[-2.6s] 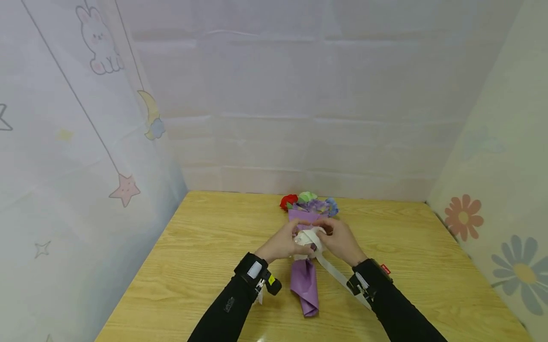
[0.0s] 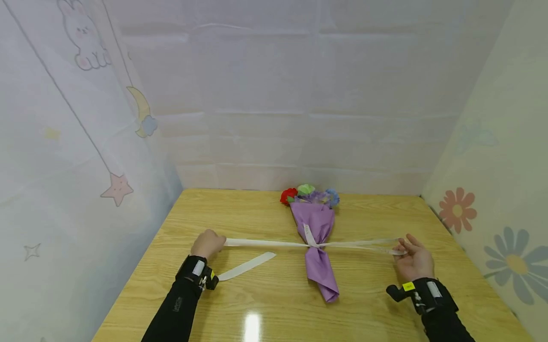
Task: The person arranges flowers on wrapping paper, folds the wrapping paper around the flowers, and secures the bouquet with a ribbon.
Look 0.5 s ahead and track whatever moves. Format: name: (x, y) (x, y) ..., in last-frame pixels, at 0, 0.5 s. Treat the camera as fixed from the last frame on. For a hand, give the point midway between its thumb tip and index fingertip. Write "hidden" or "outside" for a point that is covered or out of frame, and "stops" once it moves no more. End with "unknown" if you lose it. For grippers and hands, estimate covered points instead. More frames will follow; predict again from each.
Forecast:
left hand: (224, 245) (241, 237)
right hand: (410, 236) (375, 232)

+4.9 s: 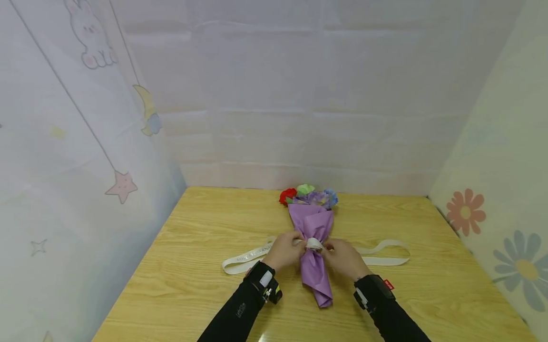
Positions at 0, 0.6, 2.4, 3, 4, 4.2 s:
cream ribbon: (313, 244) (314, 251) (312, 247) (306, 249) (312, 257) hidden
left hand: (313, 245) (319, 239) (309, 230) (299, 232) (297, 238) unknown
right hand: (327, 252) (322, 237) (321, 236) (319, 252) (385, 165) unknown

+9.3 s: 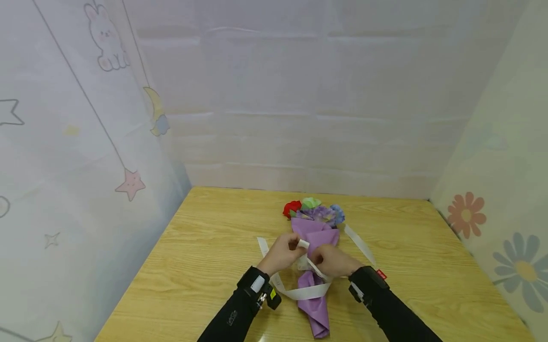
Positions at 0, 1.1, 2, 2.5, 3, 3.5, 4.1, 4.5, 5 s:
left hand: (312, 252) (306, 250) (305, 247) (303, 247) (310, 277) (318, 279) (319, 290) (316, 262) unknown
right hand: (321, 269) (338, 238) (338, 239) (341, 235) (341, 230) (337, 223) (339, 220) (324, 226) unknown

